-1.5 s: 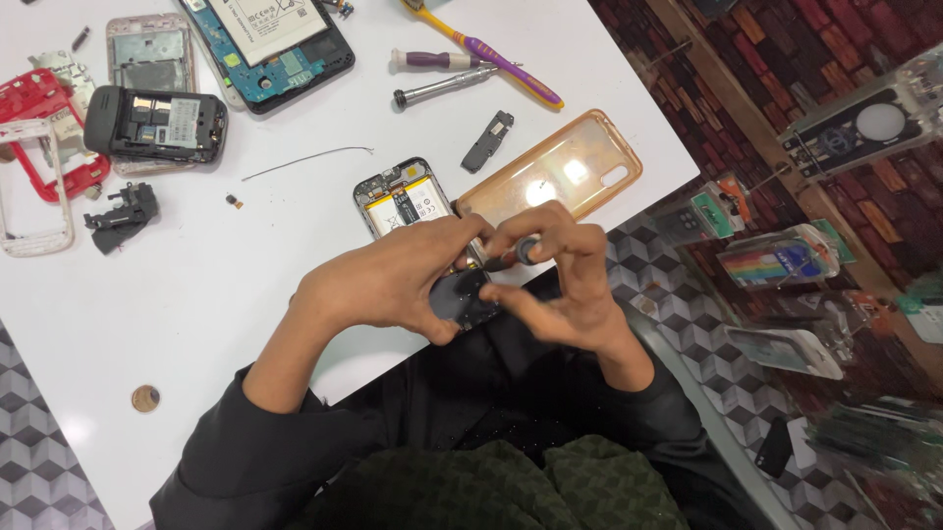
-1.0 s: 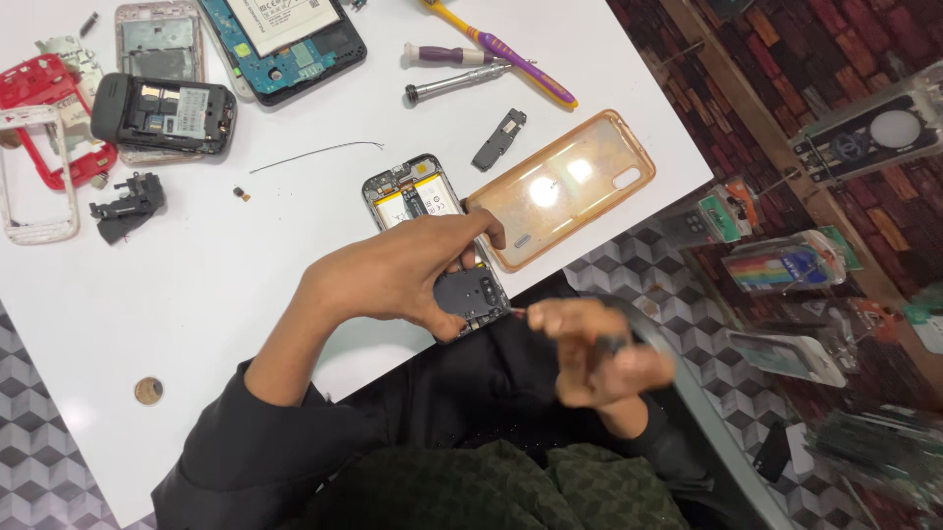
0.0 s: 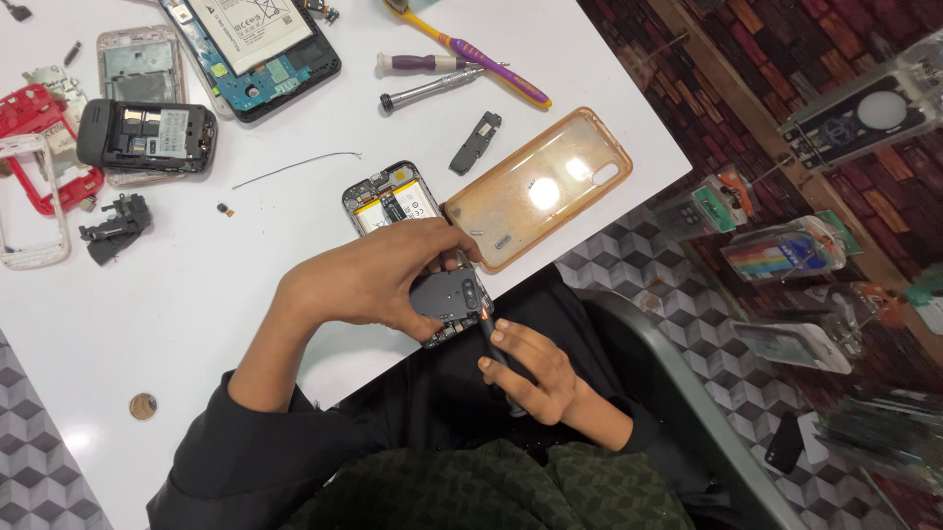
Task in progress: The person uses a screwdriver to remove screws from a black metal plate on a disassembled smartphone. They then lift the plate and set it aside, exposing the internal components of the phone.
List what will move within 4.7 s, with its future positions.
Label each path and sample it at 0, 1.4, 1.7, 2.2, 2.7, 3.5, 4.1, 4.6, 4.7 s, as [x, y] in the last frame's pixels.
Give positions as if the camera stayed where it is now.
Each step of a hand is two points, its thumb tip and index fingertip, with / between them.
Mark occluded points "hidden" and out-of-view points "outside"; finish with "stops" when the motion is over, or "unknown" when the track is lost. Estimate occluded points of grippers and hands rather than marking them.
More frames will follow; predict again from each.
black metal cover plate: [448, 294] [519, 201] [515, 203] stops
black and orange screwdriver: [495, 346] [575, 184] [567, 181] [559, 187] [571, 180] stops
left hand: [430, 335]/[470, 260] [489, 216]/[495, 190] [482, 209]/[490, 185] [478, 207]/[487, 184] stops
right hand: [484, 366]/[492, 358] [564, 182]/[536, 152] [563, 184]/[534, 149] [541, 196]/[525, 152] [554, 185]/[533, 154] [568, 211]/[543, 166] [564, 207]/[536, 164] stops

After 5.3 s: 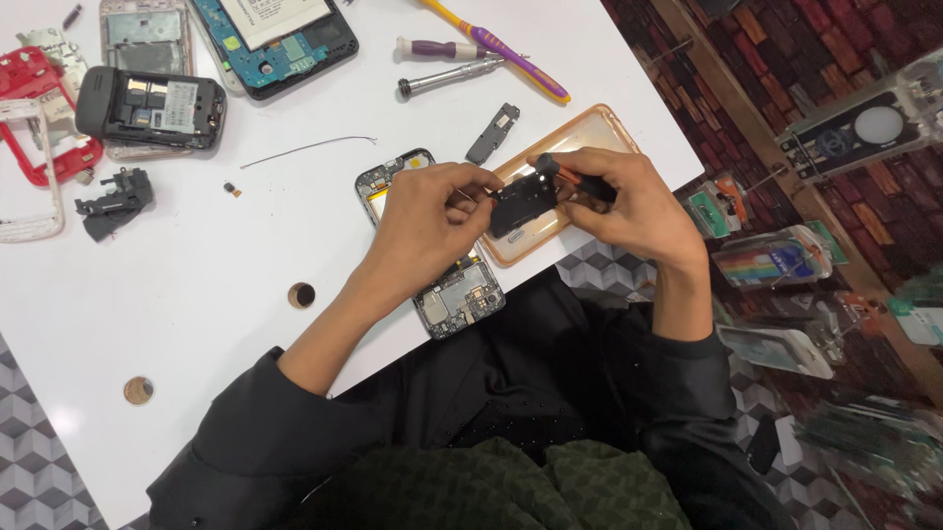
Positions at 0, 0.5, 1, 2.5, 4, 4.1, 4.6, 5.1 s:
black metal cover plate: [522, 205] [524, 203] [524, 198] [544, 198] [550, 215] [551, 216] [547, 218] [551, 209]
black and orange screwdriver: [581, 181] [577, 178] [580, 173] [615, 200] [629, 183] [629, 184] [634, 183] [630, 176]
left hand: [487, 202]/[496, 186] [493, 219]/[500, 197] [488, 212]/[498, 187] [521, 223]/[547, 190] [519, 234]/[548, 204] [515, 238]/[545, 208] stops
right hand: [571, 207]/[549, 161] [563, 204]/[543, 155] [569, 195]/[554, 154] [585, 187]/[586, 173] [592, 201]/[596, 199] [594, 203]/[600, 202] [593, 205]/[604, 207] [599, 197]/[603, 194]

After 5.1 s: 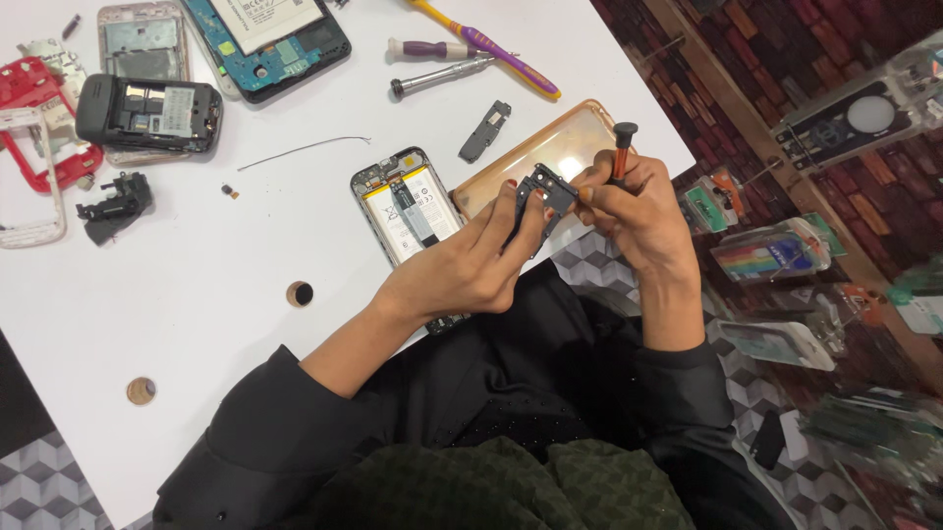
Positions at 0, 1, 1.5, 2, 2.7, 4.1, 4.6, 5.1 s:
black metal cover plate: [542, 203] [539, 196] [540, 210] [545, 210] [548, 220] [542, 220] [547, 220] [549, 231]
black and orange screwdriver: [619, 169] [631, 199] [604, 233] [605, 234] [569, 237] [583, 239] [579, 243] [589, 253]
left hand: [502, 232]/[534, 194] [509, 222]/[528, 192] [519, 239]/[538, 197] [521, 247]/[539, 201] [522, 256]/[539, 219] [514, 250]/[535, 212] [514, 261]/[538, 216] [527, 253]/[543, 220]

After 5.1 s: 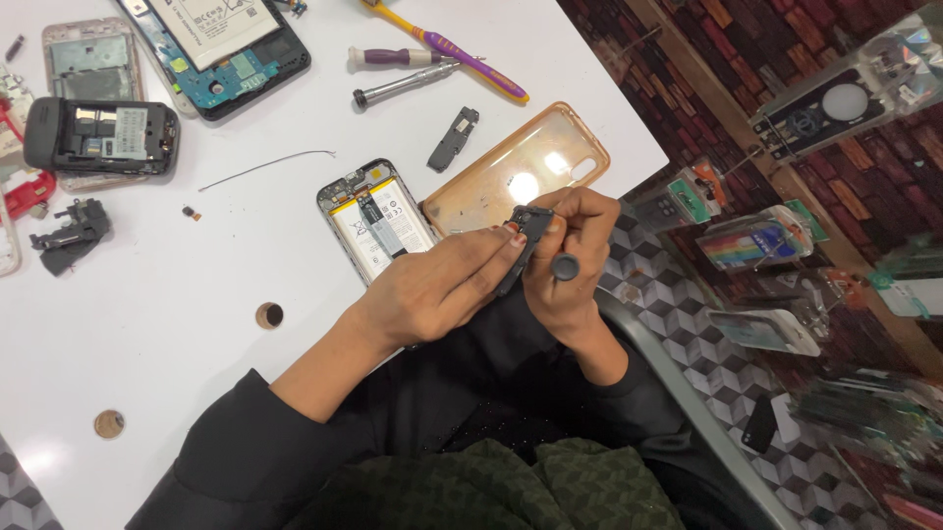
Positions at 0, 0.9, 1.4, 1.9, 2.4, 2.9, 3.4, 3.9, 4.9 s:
black metal cover plate: [525, 243] [475, 193] [337, 124] [345, 118] [356, 133] stops
black and orange screwdriver: [566, 264] [544, 228] [539, 219] [543, 220] [549, 240] stops
left hand: [503, 268]/[515, 236] [449, 213]/[465, 184] [337, 127]/[318, 81] [345, 143]/[309, 68] [346, 180]/[348, 168] [363, 187]/[352, 169] [342, 198]/[341, 187] [352, 210]/[346, 201] [340, 140]/[336, 141]
right hand: [551, 212]/[561, 208] [535, 211]/[553, 187] [524, 216]/[531, 193] [541, 223]/[538, 193] [522, 224]/[527, 205] stops

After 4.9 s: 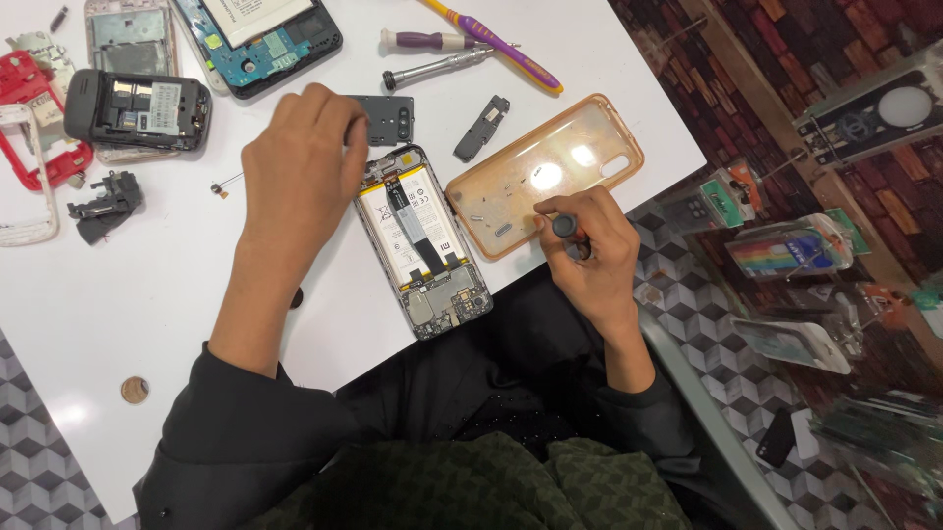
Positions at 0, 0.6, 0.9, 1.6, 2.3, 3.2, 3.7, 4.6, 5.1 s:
black and orange screwdriver: [572, 238] [574, 238] [574, 236] [574, 237] hidden hidden [523, 369] [515, 338] [514, 337]
small phone circuit board: [379, 166] [385, 166] [385, 165] [384, 165] [363, 153] [386, 163] stops
left hand: [361, 124]/[356, 124] [368, 192]/[364, 180] [365, 188]/[359, 183] [369, 182]/[355, 172] [338, 161]/[336, 143] [363, 154]/[360, 151] [374, 174]/[371, 162] [362, 146]/[361, 143] [369, 172]/[368, 169]
right hand: [543, 219]/[545, 206] [544, 221]/[545, 206] [543, 218]/[545, 205] [545, 220]/[546, 205] [529, 365]/[525, 338] [504, 439]/[507, 405] [518, 377]/[520, 360] [507, 327]/[511, 327] [507, 325]/[511, 326]

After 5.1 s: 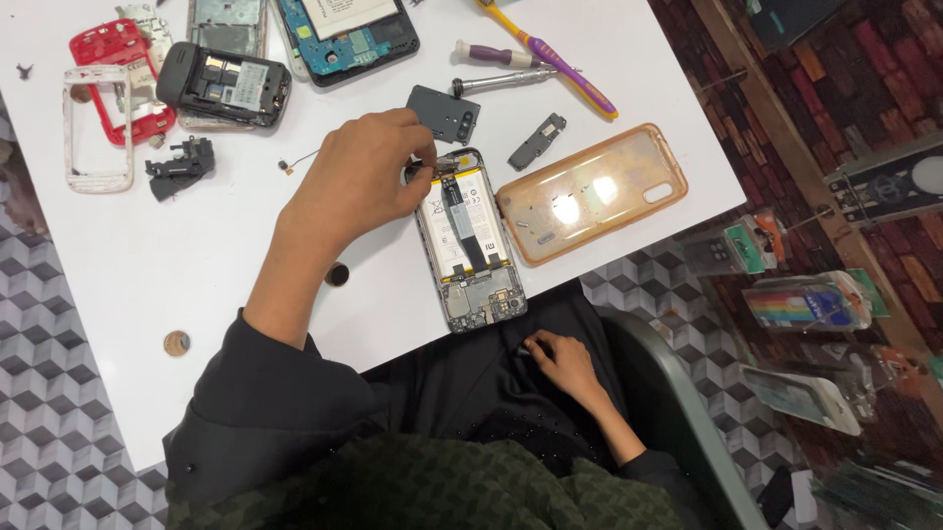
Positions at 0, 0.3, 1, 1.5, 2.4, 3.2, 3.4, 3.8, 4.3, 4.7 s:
black and orange screwdriver: [526, 350] [527, 350] [526, 351] [525, 352] [526, 351] [549, 301] [495, 267] [437, 215] [438, 199] [431, 222]
left hand: [421, 170]/[420, 168] [420, 173]/[419, 168] [427, 153]/[434, 146] [446, 168]/[437, 162] [439, 168]/[433, 160] [412, 166]/[427, 152] [410, 169]/[425, 155] [410, 167]/[419, 157] [416, 158]/[428, 146] [411, 157]/[424, 144]
right hand: [521, 337]/[524, 339] [522, 335]/[525, 336] [521, 335]/[523, 337] [522, 337]/[524, 338] [521, 335]/[522, 338] [557, 315]/[541, 284] [508, 268]/[483, 240] [454, 203]/[424, 176] [446, 190]/[422, 161] [449, 201]/[425, 160]

